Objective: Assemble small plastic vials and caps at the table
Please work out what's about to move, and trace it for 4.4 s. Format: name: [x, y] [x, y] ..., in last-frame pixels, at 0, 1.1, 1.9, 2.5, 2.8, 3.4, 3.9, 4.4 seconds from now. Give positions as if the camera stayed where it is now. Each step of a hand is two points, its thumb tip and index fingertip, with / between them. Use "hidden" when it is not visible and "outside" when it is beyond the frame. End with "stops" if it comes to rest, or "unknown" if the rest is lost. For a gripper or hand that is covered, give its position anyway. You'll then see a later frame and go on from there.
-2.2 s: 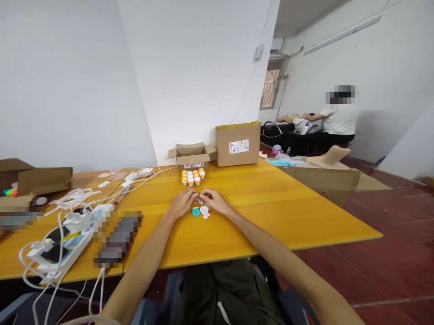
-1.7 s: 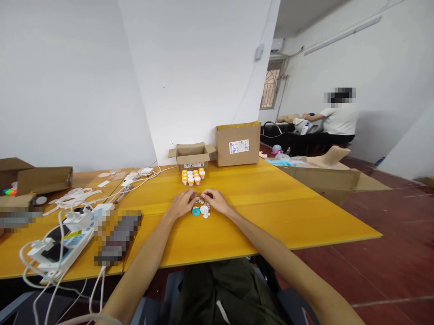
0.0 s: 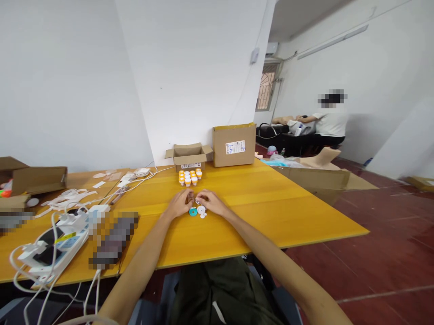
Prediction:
teal plastic vial: [193, 212] [193, 212] [193, 212] [193, 212] [193, 212] [192, 206] [193, 206] [198, 204]
white plastic cap: [201, 209] [201, 209] [201, 209] [201, 209] [201, 209] [203, 204] [206, 196] [212, 195]
left hand: [191, 201]/[195, 195] [190, 201]/[194, 196] [193, 201]/[196, 193] [197, 204]/[200, 190] [196, 201]/[199, 189] [197, 211]/[195, 207] [198, 208]/[197, 206] [200, 205]/[200, 204]
right hand: [195, 200]/[195, 203] [191, 209]/[193, 209] [204, 193]/[206, 195] [202, 201]/[202, 196] [202, 204]/[201, 199] [202, 211]/[199, 203] [204, 199]/[204, 194] [208, 199]/[210, 193]

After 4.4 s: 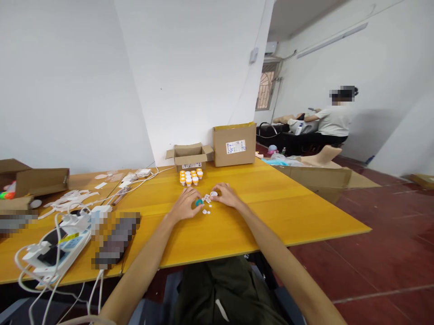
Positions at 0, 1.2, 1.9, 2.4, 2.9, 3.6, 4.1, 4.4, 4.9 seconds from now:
right hand: [209, 199]/[211, 193] [209, 199]/[209, 193] [205, 199]/[204, 198] [203, 207]/[206, 207] [205, 212]/[208, 211] [207, 208]/[207, 208] stops

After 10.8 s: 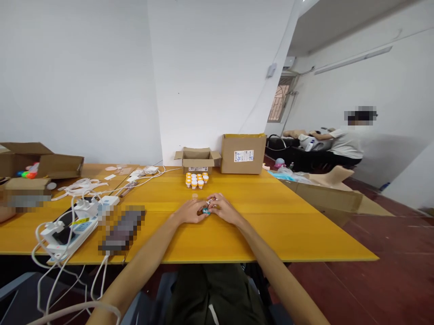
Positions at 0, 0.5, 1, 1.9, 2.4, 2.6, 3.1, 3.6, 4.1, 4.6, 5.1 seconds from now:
right hand: [208, 210]/[207, 213] [207, 210]/[206, 213] [207, 210]/[207, 213] [207, 210]/[207, 213] [206, 211]/[207, 213] [206, 211]/[206, 213] [207, 208]/[206, 211] [216, 199]/[213, 201] [214, 203]/[211, 203] stops

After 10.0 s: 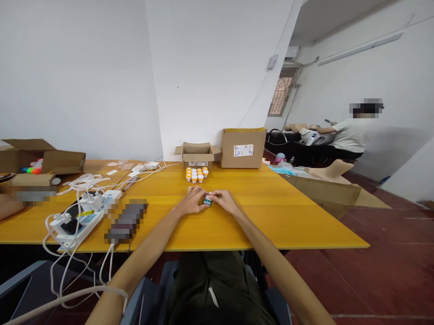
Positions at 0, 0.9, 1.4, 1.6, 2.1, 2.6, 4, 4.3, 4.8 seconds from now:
right hand: [206, 198]/[208, 201] [206, 200]/[205, 204] [205, 201]/[205, 204] [206, 201]/[206, 203] [205, 203]/[206, 201] [204, 201]/[206, 201] [214, 191]/[212, 193] [210, 198]/[206, 194] [209, 197]/[205, 197]

